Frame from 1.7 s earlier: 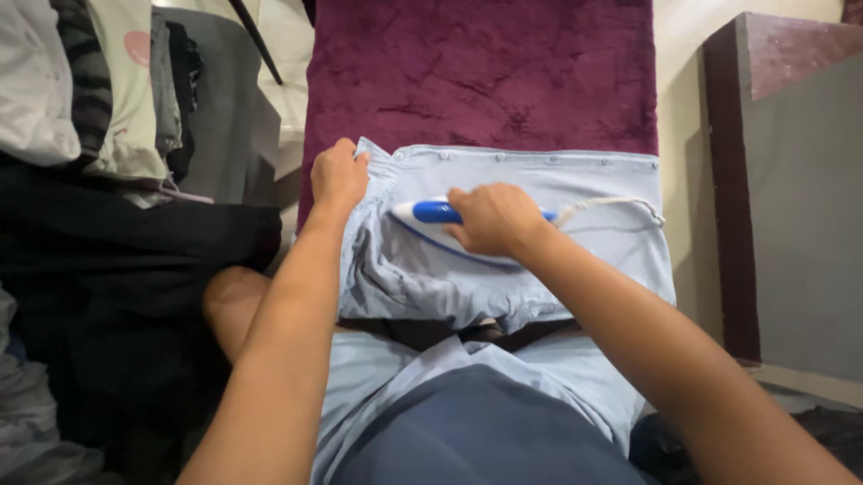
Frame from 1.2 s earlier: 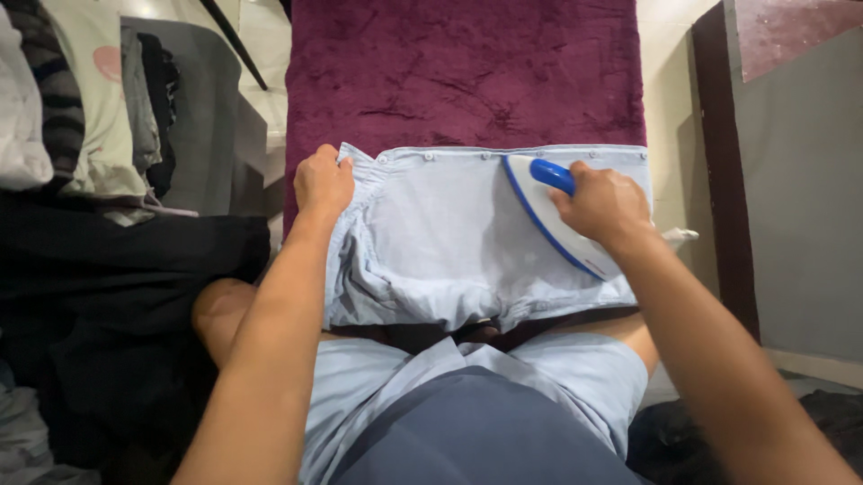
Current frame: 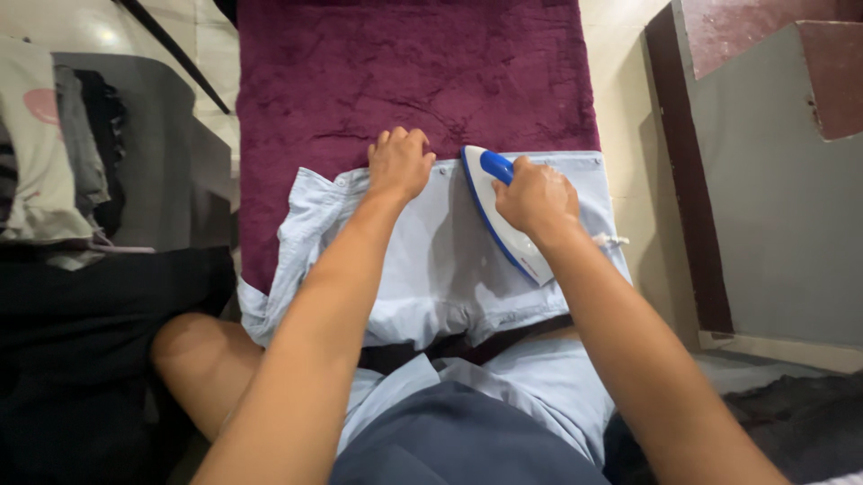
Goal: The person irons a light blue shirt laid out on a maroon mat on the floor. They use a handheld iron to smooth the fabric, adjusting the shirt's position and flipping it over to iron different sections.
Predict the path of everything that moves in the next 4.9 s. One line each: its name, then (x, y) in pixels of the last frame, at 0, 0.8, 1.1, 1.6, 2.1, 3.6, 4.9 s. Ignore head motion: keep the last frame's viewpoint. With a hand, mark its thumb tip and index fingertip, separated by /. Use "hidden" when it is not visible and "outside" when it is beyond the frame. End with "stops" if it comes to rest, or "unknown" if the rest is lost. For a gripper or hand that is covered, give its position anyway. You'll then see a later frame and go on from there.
blue and white iron: (512, 216) (513, 217) (525, 224) (470, 279) (539, 267) (564, 213) (511, 210)
left hand: (430, 155)/(421, 146) (308, 178)/(297, 184) (308, 177)/(296, 182) (313, 180)/(293, 180) (398, 288)/(393, 265) (430, 281)/(416, 233) (393, 259)/(370, 206)
right hand: (496, 182)/(520, 176) (495, 189)/(519, 180) (510, 211)/(529, 195) (457, 298)/(465, 270) (533, 297)/(528, 267) (556, 184)/(579, 177) (495, 178)/(521, 175)

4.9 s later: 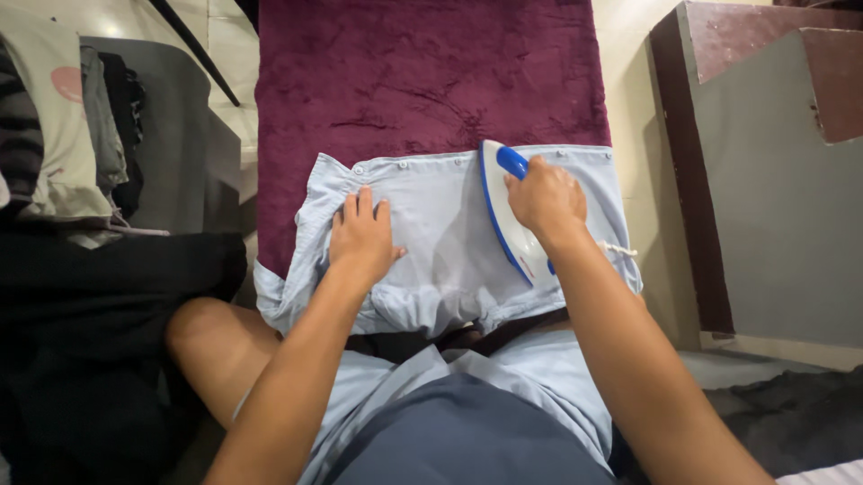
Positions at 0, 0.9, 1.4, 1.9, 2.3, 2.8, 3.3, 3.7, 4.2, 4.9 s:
blue and white iron: (520, 209) (538, 126) (530, 119) (512, 119) (473, 123) (471, 123) (428, 128) (419, 130) (483, 124) (554, 115)
left hand: (403, 253)/(383, 200) (359, 181)/(322, 149) (334, 164)/(322, 165) (330, 160)/(319, 163) (326, 159)/(315, 163) (325, 160)/(315, 164) (325, 159)/(314, 163) (325, 159)/(315, 161) (326, 160)/(314, 162) (371, 150)/(363, 138)
right hand: (506, 178)/(531, 175) (533, 123)/(545, 88) (528, 132)/(519, 106) (512, 138)/(497, 111) (472, 139)/(458, 112) (468, 139)/(456, 115) (425, 139)/(413, 116) (418, 142)/(407, 120) (481, 137)/(471, 114) (553, 133)/(542, 105)

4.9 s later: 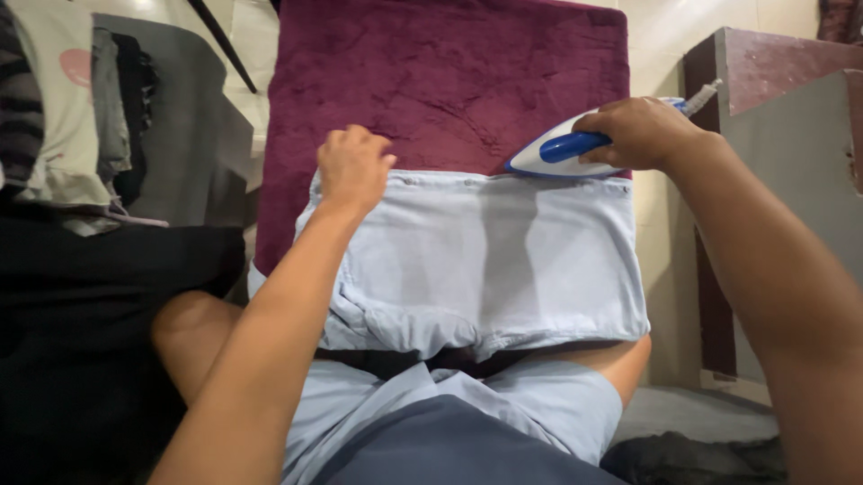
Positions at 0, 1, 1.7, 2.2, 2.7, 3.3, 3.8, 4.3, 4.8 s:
blue and white iron: (587, 145) (572, 153) (557, 156) (584, 156) (601, 154) (491, 145) (436, 149) (457, 190) (449, 244)
light blue button-up shirt: (472, 265) (478, 265) (475, 268) (475, 268) (477, 270) (465, 267) (454, 268) (446, 273) (453, 275)
left hand: (390, 160)/(382, 147) (385, 178)/(373, 169) (355, 185)/(342, 184) (353, 186)/(341, 187) (353, 186)/(340, 186) (349, 185)/(335, 184) (345, 186)/(333, 188) (331, 189)/(297, 161) (321, 213)/(309, 218)
right hand: (583, 164)/(575, 133) (563, 172)/(555, 140) (554, 173)/(544, 142) (578, 174)/(570, 143) (595, 168)/(590, 140) (490, 157)/(485, 129) (432, 161)/(423, 132) (466, 194)/(469, 165) (432, 236)/(447, 217)

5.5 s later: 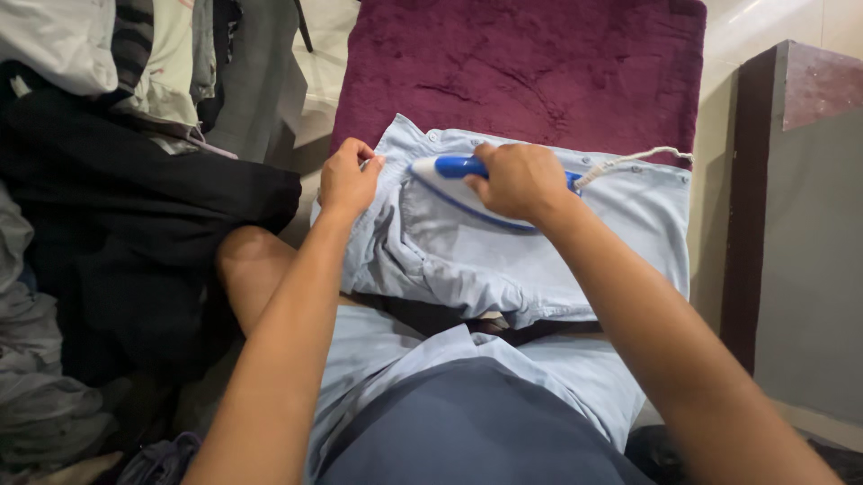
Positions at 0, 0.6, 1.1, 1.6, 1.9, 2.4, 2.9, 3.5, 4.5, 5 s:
blue and white iron: (485, 189) (496, 217) (502, 240) (587, 275) (519, 250) (661, 274) (660, 284) (567, 229) (493, 202) (549, 217)
light blue button-up shirt: (510, 234) (509, 236) (516, 238) (517, 237) (528, 239) (535, 243) (535, 243) (535, 243) (513, 233) (518, 237)
left hand: (380, 161)/(368, 160) (372, 158)/(363, 158) (372, 160)/(364, 158) (394, 174)/(363, 146) (401, 189)/(378, 142) (489, 295)/(481, 277) (471, 268)/(475, 243) (440, 215)/(433, 188) (379, 156)/(369, 159) (380, 157)/(368, 157)
right hand: (468, 183)/(485, 165) (483, 220)/(493, 201) (484, 255)/(487, 230) (573, 293)/(573, 262) (496, 261)/(504, 238) (647, 303)/(638, 270) (648, 304)/(645, 269) (556, 213)/(574, 202) (479, 175)/(500, 173) (539, 193)/(561, 189)

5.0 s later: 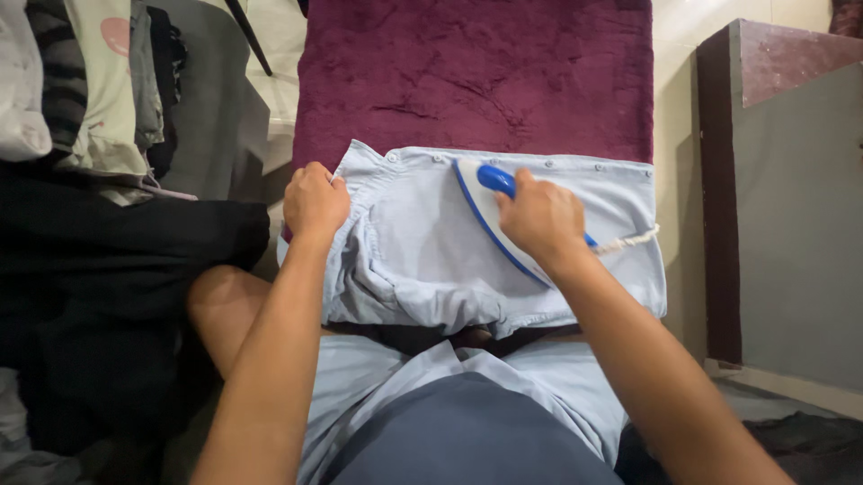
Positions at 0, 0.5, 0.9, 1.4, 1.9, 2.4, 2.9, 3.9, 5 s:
blue and white iron: (512, 218) (505, 210) (520, 221) (571, 239) (577, 240) (579, 238) (557, 211) (607, 232) (598, 216)
right hand: (499, 197)/(521, 189) (491, 185)/(513, 180) (507, 199)/(529, 195) (563, 217)/(583, 209) (567, 211)/(591, 208) (566, 210)/(586, 203) (545, 183)/(566, 172) (603, 198)/(624, 199) (595, 184)/(617, 182)

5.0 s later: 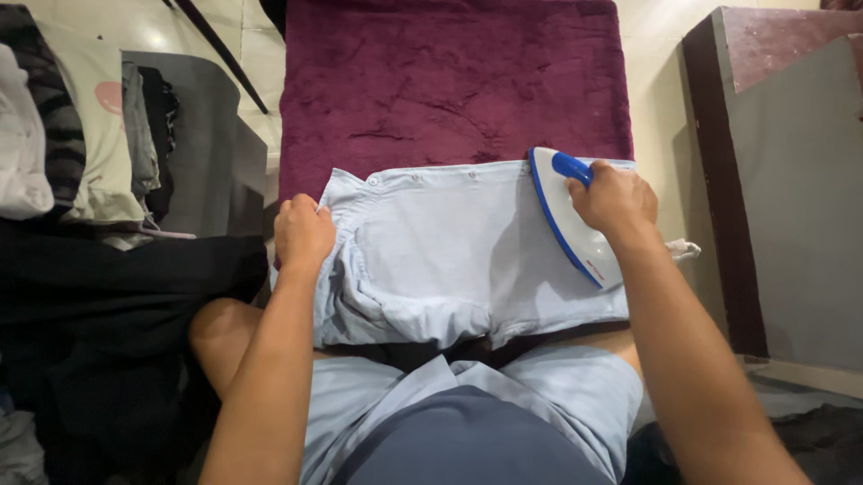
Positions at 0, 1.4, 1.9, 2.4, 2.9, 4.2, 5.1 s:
blue and white iron: (577, 213) (544, 248) (459, 220) (440, 213) (444, 237) (495, 253) (602, 33)
left hand: (325, 209)/(313, 209) (325, 207)/(313, 207) (322, 205)/(312, 208) (323, 205)/(313, 209) (321, 210)/(315, 207) (320, 208)/(312, 203) (352, 217)/(309, 198)
right hand: (569, 182)/(592, 178) (527, 247)/(538, 226) (435, 219)/(451, 201) (418, 204)/(438, 187) (428, 242)/(436, 218) (486, 261)/(487, 233) (606, 47)/(625, 37)

